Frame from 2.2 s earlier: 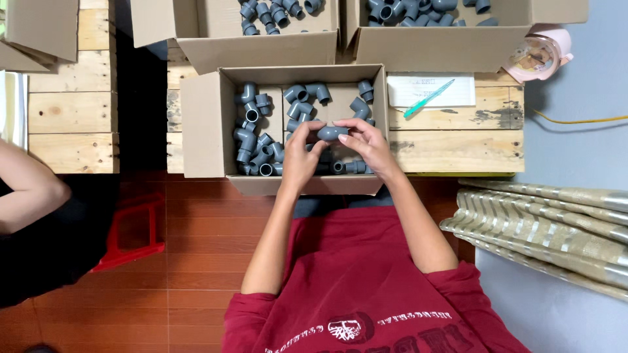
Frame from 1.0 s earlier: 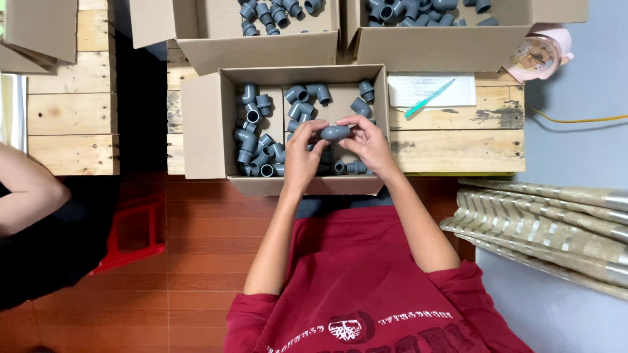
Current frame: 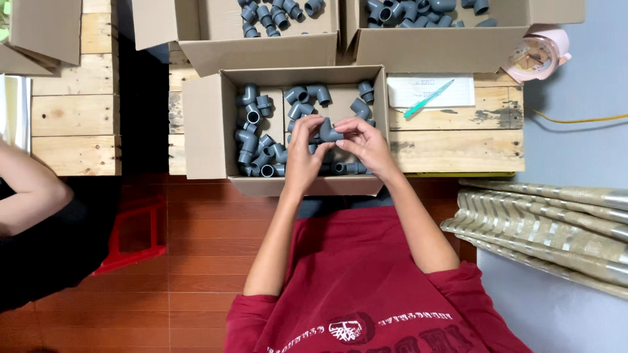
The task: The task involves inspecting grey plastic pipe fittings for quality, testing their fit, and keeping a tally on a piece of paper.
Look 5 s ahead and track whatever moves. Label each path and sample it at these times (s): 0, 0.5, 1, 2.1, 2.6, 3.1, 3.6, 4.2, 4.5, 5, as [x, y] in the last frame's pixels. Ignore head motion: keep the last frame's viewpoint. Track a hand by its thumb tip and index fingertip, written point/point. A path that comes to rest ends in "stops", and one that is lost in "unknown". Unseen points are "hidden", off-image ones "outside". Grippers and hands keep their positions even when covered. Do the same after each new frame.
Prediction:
turquoise pen: [428, 99] [428, 99] [428, 99] [428, 99] [457, 101] [484, 93] [483, 94] [463, 103] [438, 108] [433, 109]
left hand: [333, 142]/[323, 120] [335, 143]/[320, 120] [330, 134]/[325, 121] [335, 141]/[335, 134] [390, 156]/[397, 147] [412, 143]/[414, 118] [416, 161]/[418, 118] [421, 163]/[426, 129] [416, 166]/[421, 145] [301, 140]/[302, 129]
right hand: [336, 144]/[336, 128] [337, 141]/[338, 119] [336, 135]/[336, 129] [436, 70]/[439, 66] [458, 97]/[455, 86] [456, 90]/[457, 92] [457, 89]/[457, 93] [454, 93]/[454, 89] [435, 97]/[434, 97] [429, 102]/[414, 92]

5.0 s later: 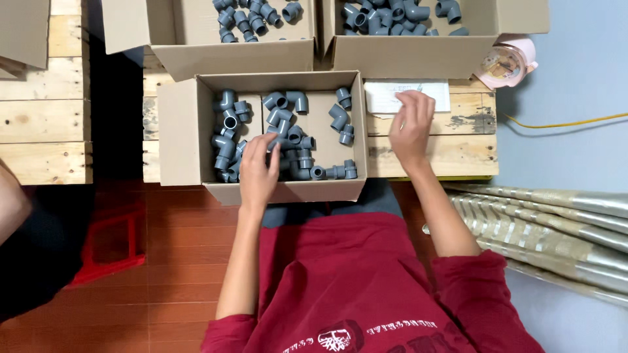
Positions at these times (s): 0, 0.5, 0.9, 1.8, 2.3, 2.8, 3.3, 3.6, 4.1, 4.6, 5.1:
left hand: [279, 145]/[279, 135] [275, 147]/[273, 137] [310, 148]/[298, 122] [315, 148]/[309, 128] stops
right hand: [404, 108]/[390, 97] [292, 145]/[289, 130] [316, 134]/[313, 120] [326, 137]/[317, 129] [320, 139]/[314, 132] [318, 140]/[313, 133] [318, 139]/[311, 130] [320, 137]/[311, 131] [317, 135]/[312, 134] stops

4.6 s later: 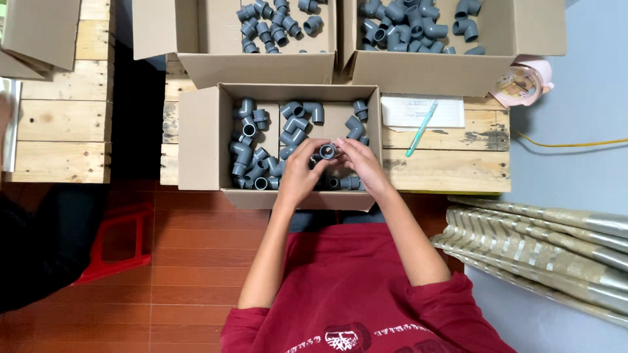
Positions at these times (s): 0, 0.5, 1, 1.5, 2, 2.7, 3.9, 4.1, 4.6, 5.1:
grey plastic straight threaded fitting: [327, 152] [326, 152] [326, 154] [326, 153] [327, 145] [330, 137] [335, 132] [335, 134] stops
left hand: [334, 161]/[331, 142] [335, 162]/[331, 141] [334, 165]/[331, 144] [332, 164]/[329, 144] [332, 158]/[330, 137] [332, 149]/[333, 128] stops
right hand: [339, 141]/[330, 144] [336, 144]/[330, 145] [336, 145]/[330, 146] [337, 146]/[330, 145] [332, 140]/[327, 137] [345, 125]/[334, 127] [349, 130]/[343, 124] [348, 131]/[342, 125] stops

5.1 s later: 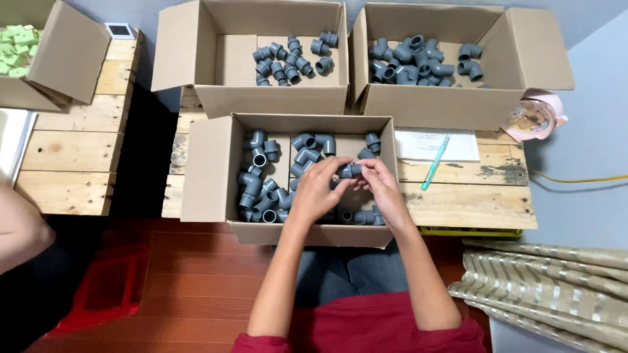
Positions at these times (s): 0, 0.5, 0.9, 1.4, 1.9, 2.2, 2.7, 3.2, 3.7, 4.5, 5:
right hand: [366, 168]/[357, 162] [366, 168]/[356, 162] [366, 168]/[355, 162] [368, 168]/[355, 166] [365, 166]/[353, 163] [363, 167]/[357, 164] [362, 168]/[357, 162] [362, 169]/[357, 163] [366, 170]/[357, 159] [358, 171]/[360, 161] [363, 163]/[359, 176]

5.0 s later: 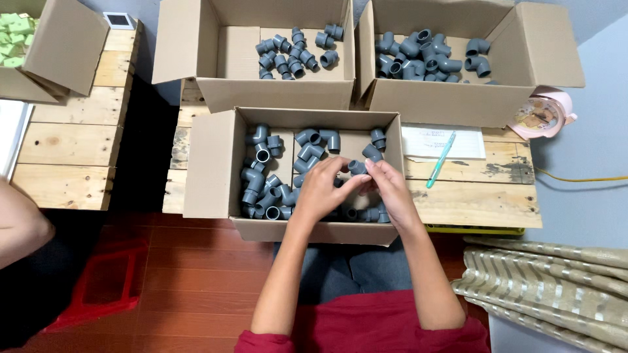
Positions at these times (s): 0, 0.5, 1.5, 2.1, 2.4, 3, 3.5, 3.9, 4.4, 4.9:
left hand: [365, 179]/[353, 167] [367, 179]/[353, 169] [358, 180]/[364, 163] [359, 176]/[360, 157] [360, 173]/[355, 160] [367, 183]/[365, 162] [363, 178]/[359, 159] stops
right hand: [367, 161]/[362, 174] [362, 167]/[352, 172] [368, 171]/[361, 154] [366, 168]/[369, 156] [365, 166]/[357, 162] [377, 158]/[359, 156] [380, 161]/[366, 153] [373, 165]/[361, 160] [367, 165]/[361, 155] [372, 169]/[365, 158]

